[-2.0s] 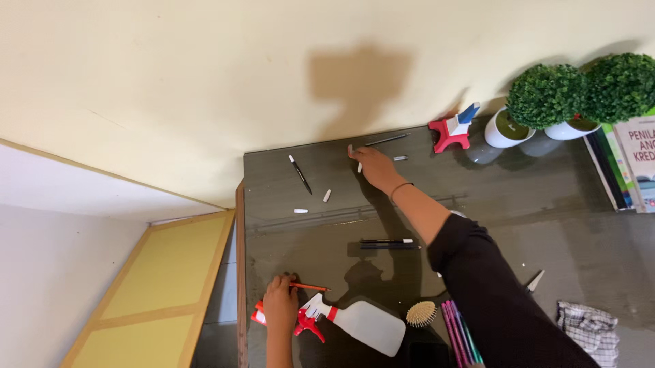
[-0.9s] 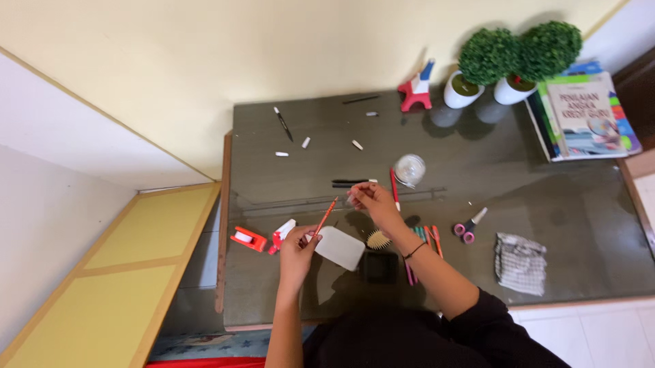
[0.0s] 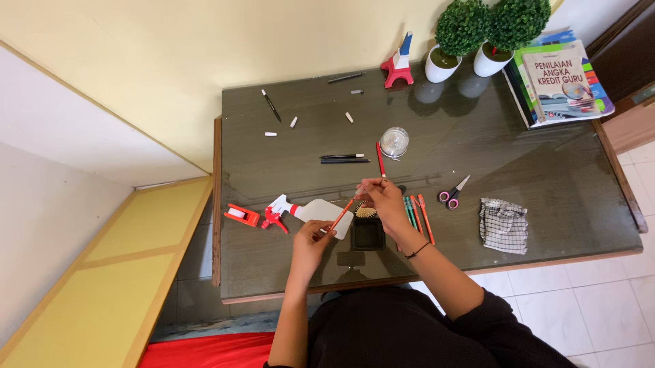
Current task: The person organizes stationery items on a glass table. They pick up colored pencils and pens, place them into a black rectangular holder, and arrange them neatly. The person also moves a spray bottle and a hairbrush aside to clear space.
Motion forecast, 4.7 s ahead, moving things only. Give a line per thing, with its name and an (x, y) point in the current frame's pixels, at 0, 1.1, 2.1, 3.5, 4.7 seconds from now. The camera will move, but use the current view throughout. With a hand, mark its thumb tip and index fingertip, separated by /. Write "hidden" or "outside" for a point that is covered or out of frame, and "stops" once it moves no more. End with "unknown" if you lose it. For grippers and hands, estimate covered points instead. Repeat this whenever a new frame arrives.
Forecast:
orange pen: (341, 216) (390, 211) (431, 208) (428, 210) hidden
translucent orange pen cap: (359, 191) (405, 191) (429, 189) (425, 189) hidden
left hand: (333, 233)/(332, 222) (382, 231)/(382, 222) (388, 240)/(382, 211) (387, 241)/(381, 211) (283, 157)/(277, 153)
right hand: (367, 182)/(365, 184) (401, 196)/(396, 198) (431, 210)/(435, 205) (434, 207)/(435, 206) (355, 150)/(353, 143)

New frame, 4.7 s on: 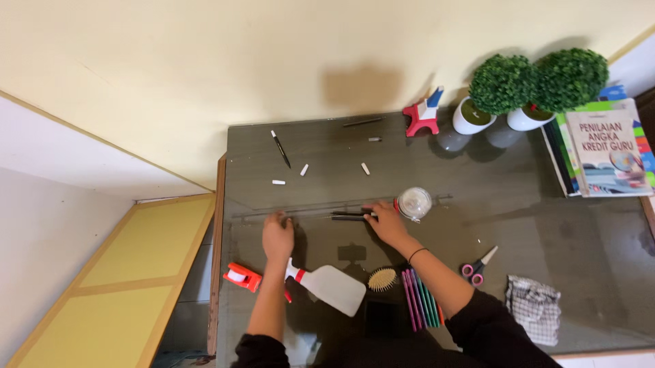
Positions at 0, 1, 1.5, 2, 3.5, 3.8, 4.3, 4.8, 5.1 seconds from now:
black marker with white end: (353, 214) (354, 209) (358, 213) (358, 215) (432, 334) (408, 338) (402, 341) (385, 343) (377, 335)
white marker cap: (365, 169) (365, 169) (350, 177) (334, 185) (385, 292) (372, 305) (366, 304) (364, 306) (366, 299)
white marker cap: (278, 182) (294, 199) (319, 215) stops
left hand: (288, 220)/(282, 213) (295, 201)/(295, 193) (354, 177)/(362, 172) (328, 186)/(331, 176) (379, 291)/(381, 279) (367, 302)/(368, 291) (361, 302)/(363, 291) (361, 307)/(364, 292) (383, 327)/(365, 281)
right hand: (367, 216)/(366, 207) (365, 218)/(365, 211) (366, 222)/(365, 215) (369, 228)/(366, 219) (444, 340)/(439, 327) (424, 345)/(419, 333) (413, 349)/(411, 336) (395, 354)/(392, 338) (385, 349)/(382, 332)

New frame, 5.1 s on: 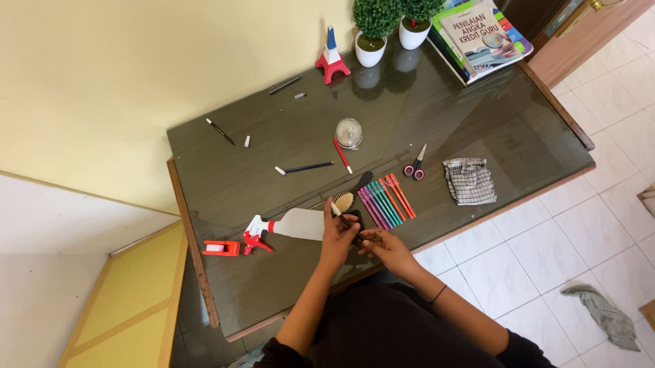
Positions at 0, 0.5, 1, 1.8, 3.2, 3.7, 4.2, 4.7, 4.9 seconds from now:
black marker with white end: (351, 229) (361, 234) (366, 231) (383, 235) (413, 190) stops
white marker cap: (336, 210) (353, 204) (347, 207) (370, 206) (398, 173) stops
left hand: (357, 226)/(330, 198) (367, 217)/(354, 190) (350, 206)/(353, 198) (374, 205)/(375, 199) (371, 220)/(355, 204) (372, 221)/(356, 205) stops
right hand: (366, 244)/(361, 236) (365, 248)/(361, 238) (370, 249)/(370, 236) (380, 247)/(382, 238) (417, 195)/(417, 193) (414, 197)/(418, 193) (417, 195)/(419, 191) (421, 195)/(420, 196) (423, 193)/(420, 194)

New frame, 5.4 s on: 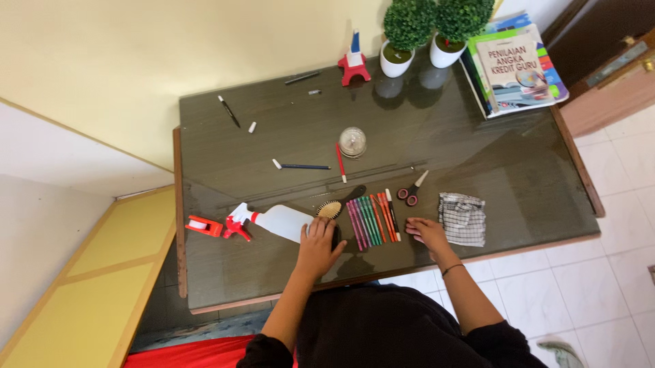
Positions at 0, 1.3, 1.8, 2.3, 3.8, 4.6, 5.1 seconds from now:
black marker with white end: (229, 111) (229, 111) (231, 121) (246, 151) (334, 218) (325, 211) (298, 202)
white marker cap: (276, 164) (276, 164) (283, 167) (288, 171) (364, 202) (362, 197) (358, 212)
left hand: (345, 243)/(332, 221) (230, 136)/(229, 119) (236, 141)/(238, 131) (248, 158)/(243, 153) (334, 225)/(334, 208) (327, 217)/(326, 201) (298, 205)/(297, 203)
right hand: (413, 220)/(408, 220) (310, 164)/(306, 157) (289, 164)/(283, 164) (293, 170)/(291, 168) (372, 205)/(366, 197) (367, 201)/(363, 193) (363, 212)/(358, 208)

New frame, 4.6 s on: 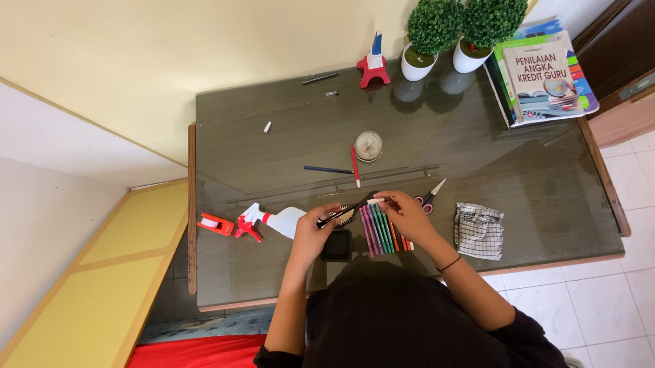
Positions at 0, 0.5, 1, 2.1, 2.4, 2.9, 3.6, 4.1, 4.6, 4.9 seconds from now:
black marker with white end: (337, 215) (309, 202) (311, 201) (327, 221) (337, 230) (347, 237) (348, 244) (347, 246) (352, 246) (364, 240)
white marker cap: (375, 201) (369, 215) (370, 215) (361, 209) (362, 216) (368, 225) (372, 229) (370, 230) (371, 230) (381, 219)
left hand: (338, 220)/(338, 204) (309, 205)/(307, 203) (306, 204)/(308, 203) (325, 230)/(325, 219) (337, 239)/(337, 226) (349, 245)/(340, 214) (321, 243)/(297, 210) (324, 244)/(302, 214) (332, 249)/(310, 216) (349, 251)/(328, 215)
right hand: (380, 206)/(376, 197) (374, 216)/(370, 212) (375, 215)/(369, 211) (370, 210)/(362, 205) (370, 216)/(362, 211) (376, 225)/(367, 219) (379, 228)/(371, 224) (376, 228)/(370, 225) (379, 227)/(370, 223) (383, 226)/(376, 211)

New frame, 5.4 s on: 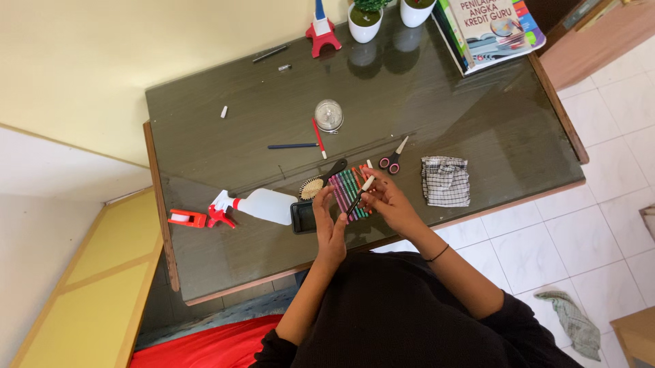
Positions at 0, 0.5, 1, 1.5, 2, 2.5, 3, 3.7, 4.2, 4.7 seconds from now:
black marker with white end: (355, 202) (374, 209) (374, 202) (386, 202) (388, 191) (385, 185) stops
white marker cap: (367, 183) (381, 181) (375, 178) (383, 178) (378, 170) (378, 164) stops
left hand: (345, 214)/(328, 188) (370, 220)/(372, 211) (372, 219)/(372, 210) (374, 224)/(367, 205) (355, 224)/(339, 200) (358, 223)/(337, 196) (358, 221)/(338, 193) (364, 222)/(345, 188) (310, 193)/(293, 174) (308, 196)/(296, 184)
right hand: (364, 198)/(362, 170) (381, 194)/(384, 178) (377, 210)/(375, 199) (388, 206)/(388, 195) (390, 193)/(390, 186) (387, 186)/(388, 179) stops

